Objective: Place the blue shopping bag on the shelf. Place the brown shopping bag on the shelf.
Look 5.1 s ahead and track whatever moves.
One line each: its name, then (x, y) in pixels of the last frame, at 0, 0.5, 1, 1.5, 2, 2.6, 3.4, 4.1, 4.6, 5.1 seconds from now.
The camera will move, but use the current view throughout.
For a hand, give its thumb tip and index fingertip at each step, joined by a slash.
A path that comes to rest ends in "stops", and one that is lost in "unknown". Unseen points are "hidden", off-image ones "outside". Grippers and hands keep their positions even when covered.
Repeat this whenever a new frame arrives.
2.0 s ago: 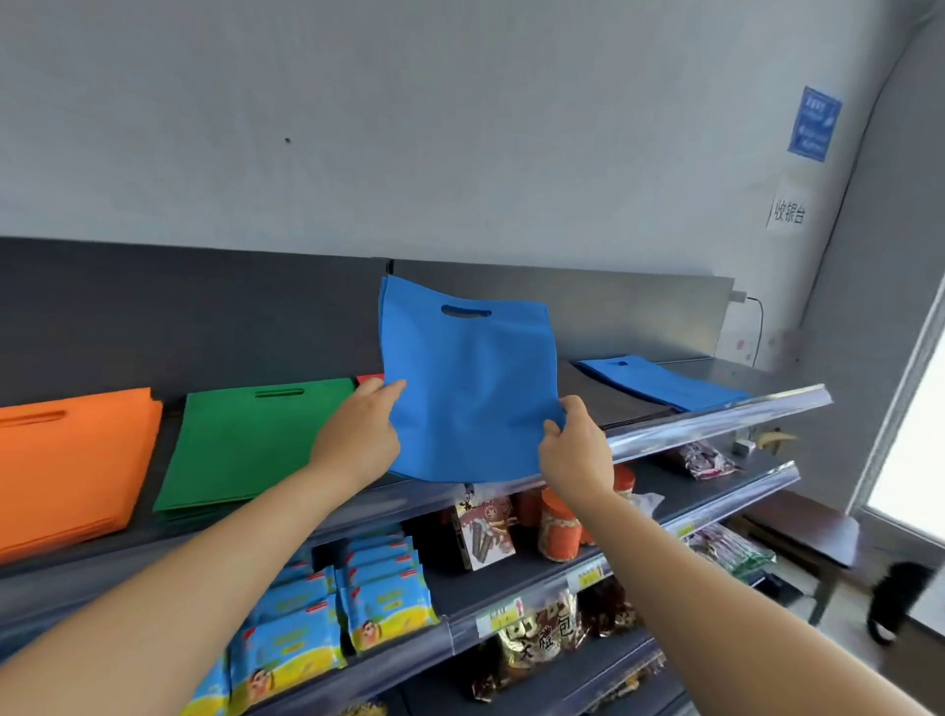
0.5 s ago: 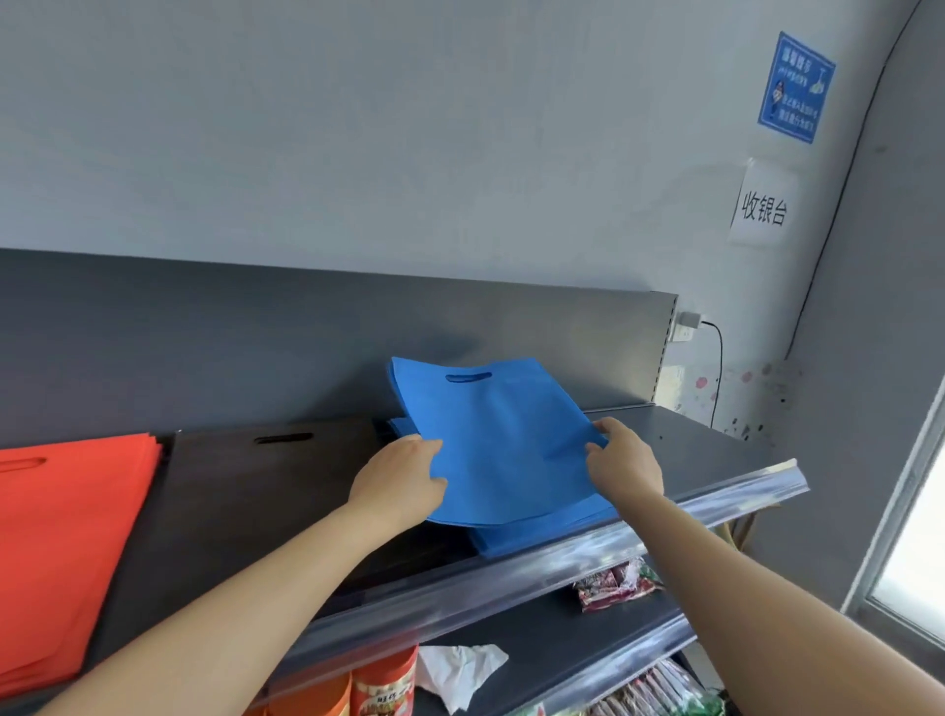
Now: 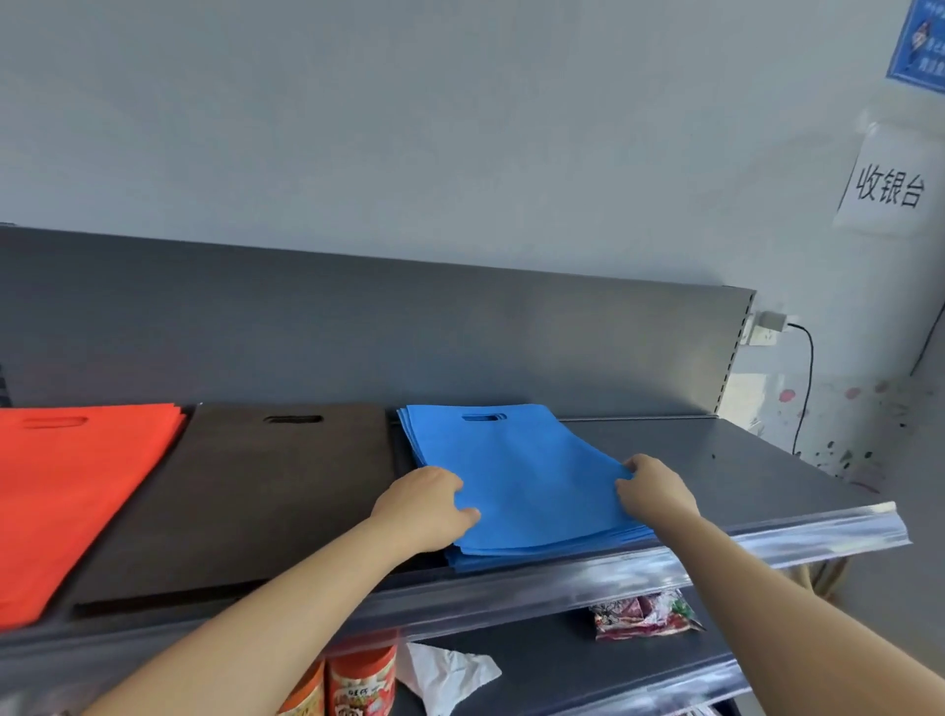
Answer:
left hand: (475, 504)/(456, 504) (449, 489)/(422, 479) (75, 580)/(32, 571) unknown
right hand: (629, 483)/(626, 465) (592, 465)/(594, 449) (266, 512)/(276, 475) outside unknown

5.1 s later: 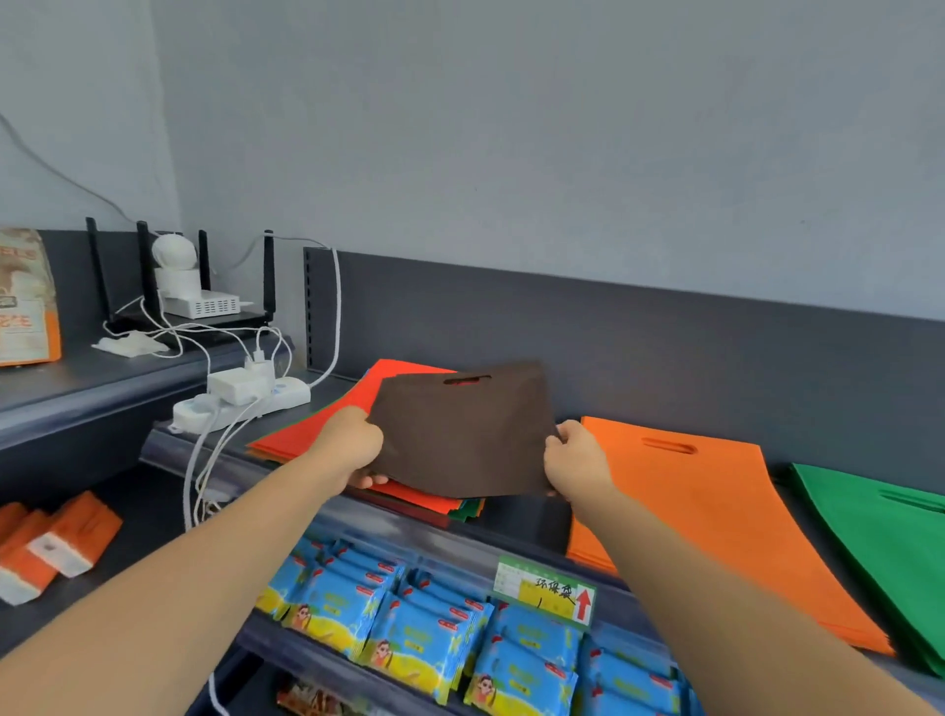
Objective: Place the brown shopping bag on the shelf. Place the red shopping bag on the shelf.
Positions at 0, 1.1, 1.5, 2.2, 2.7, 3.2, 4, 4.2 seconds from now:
brown shopping bag: (462, 433) outside outside outside outside outside stops
left hand: (364, 443)/(384, 439) outside outside outside outside outside outside outside
right hand: (557, 440)/(545, 439) outside unknown

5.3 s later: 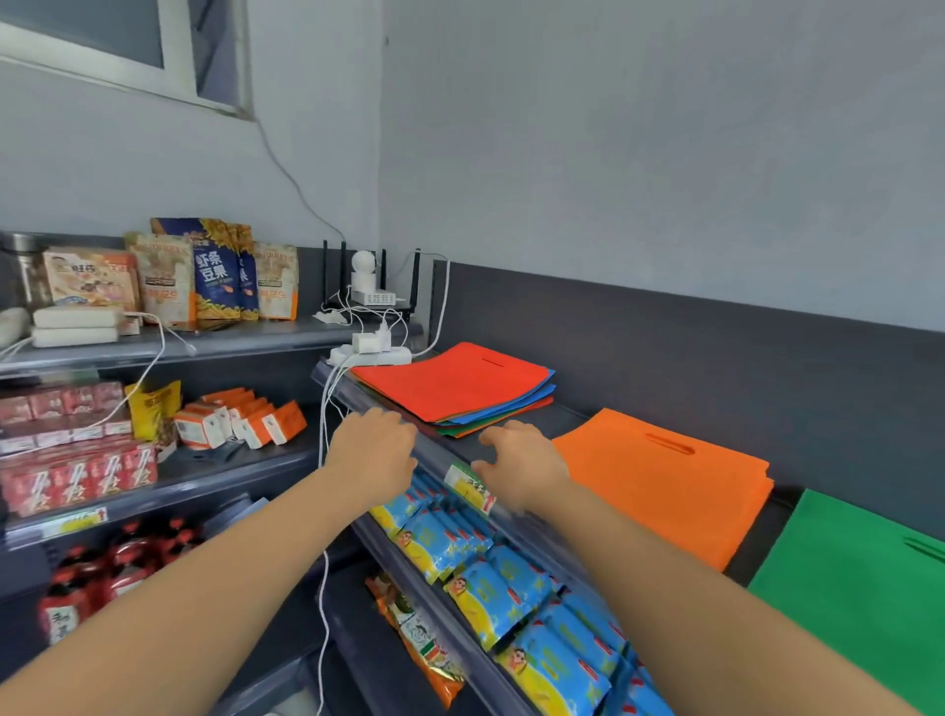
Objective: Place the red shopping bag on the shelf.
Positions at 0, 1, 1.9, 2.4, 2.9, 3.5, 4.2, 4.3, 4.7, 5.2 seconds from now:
red shopping bag: (453, 379) (455, 368) (471, 389) (520, 383) (727, 479) outside outside outside stops
left hand: (419, 450)/(407, 435) (387, 378)/(388, 342) (395, 377)/(395, 381) (439, 365)/(451, 365) (598, 437)/(618, 417) outside outside outside outside (725, 613)/(693, 563)
right hand: (474, 458)/(484, 440) (460, 373)/(464, 383) (515, 413)/(505, 413) (563, 407)/(573, 392) (872, 571)/(883, 531) outside unknown

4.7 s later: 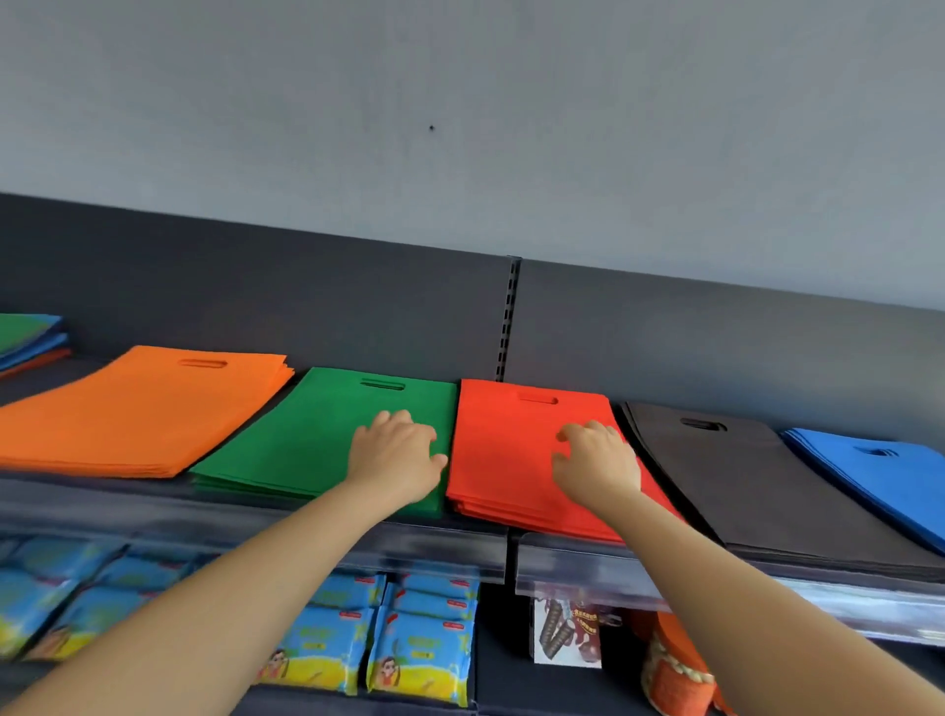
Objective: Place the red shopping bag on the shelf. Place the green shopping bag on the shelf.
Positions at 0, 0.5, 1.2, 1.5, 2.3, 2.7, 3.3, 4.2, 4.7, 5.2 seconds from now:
green shopping bag: (22, 331) (22, 331) (22, 331) (22, 331) outside outside outside (211, 370) (359, 411) (384, 439)
left hand: (448, 450)/(435, 427) (144, 480)/(121, 454) outside outside outside outside outside outside (175, 405)/(192, 361) (241, 443)/(252, 431)
right hand: (567, 453)/(562, 435) (279, 467)/(291, 433) outside outside outside outside outside (161, 378)/(199, 364) (375, 419)/(394, 415) (427, 471)/(438, 464)

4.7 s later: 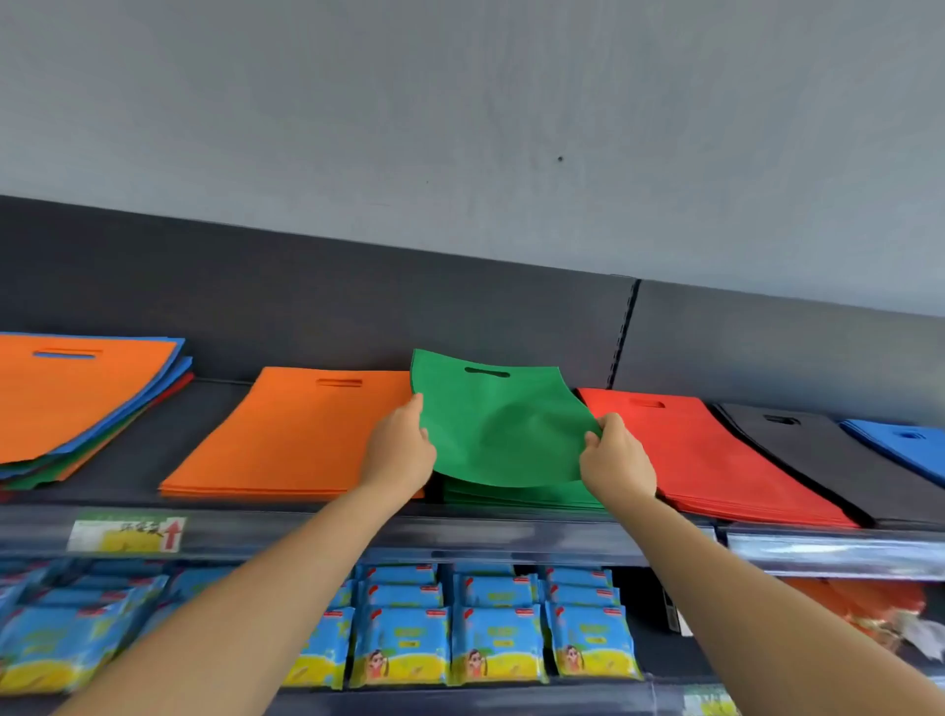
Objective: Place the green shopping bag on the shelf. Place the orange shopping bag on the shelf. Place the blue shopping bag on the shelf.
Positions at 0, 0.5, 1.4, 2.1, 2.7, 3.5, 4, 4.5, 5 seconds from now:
green shopping bag: (499, 422) (523, 445) (499, 435) stops
orange shopping bag: (62, 390) (62, 390) (62, 390) outside (53, 390) (168, 372) (315, 414) (322, 434) (322, 434)
left hand: (417, 428)/(415, 385) (461, 460)/(452, 447) (125, 458)/(99, 442) outside outside outside/(38, 362) (201, 422)/(213, 383) (207, 441)/(201, 427) outside
right hand: (597, 432)/(601, 427) (633, 475)/(631, 468) (246, 456)/(257, 427) outside/(1, 451) (142, 381)/(141, 401) (258, 389)/(269, 370) (396, 431)/(399, 425) (379, 448)/(388, 431) (118, 435)/(124, 429)

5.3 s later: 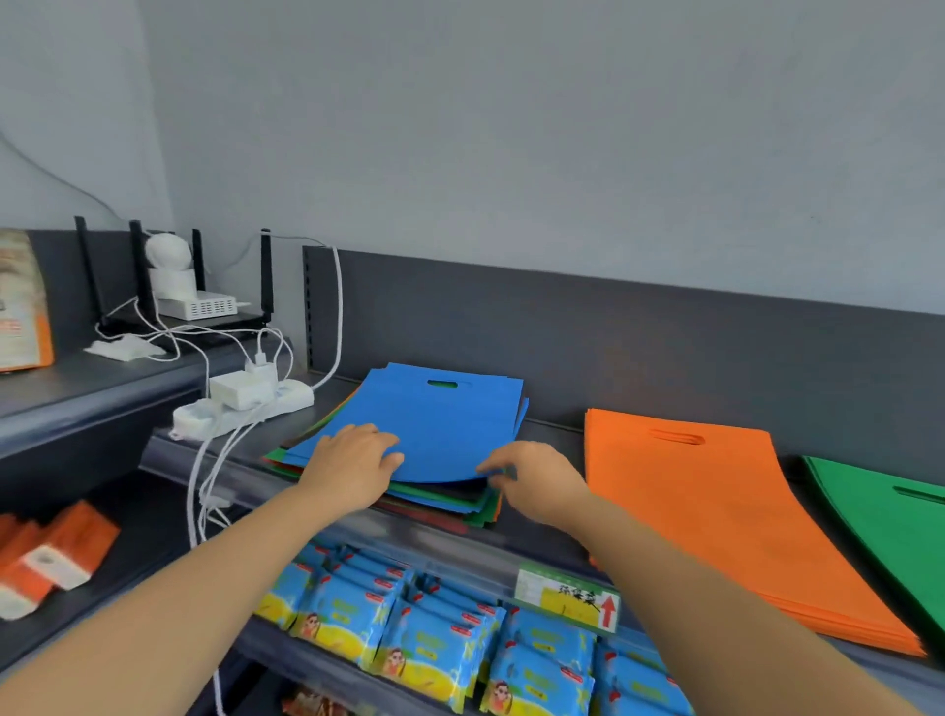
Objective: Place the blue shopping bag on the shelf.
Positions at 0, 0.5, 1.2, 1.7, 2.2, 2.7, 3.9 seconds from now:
blue shopping bag: (425, 422) (452, 403) (479, 430) (636, 428) outside outside hidden
left hand: (398, 450)/(395, 436) (395, 429)/(357, 410) (374, 434)/(388, 436) (522, 441)/(535, 387) (873, 574)/(878, 488) outside outside
right hand: (494, 474)/(479, 464) (551, 416)/(540, 434) (574, 446)/(562, 452) (771, 485)/(763, 499) outside unknown

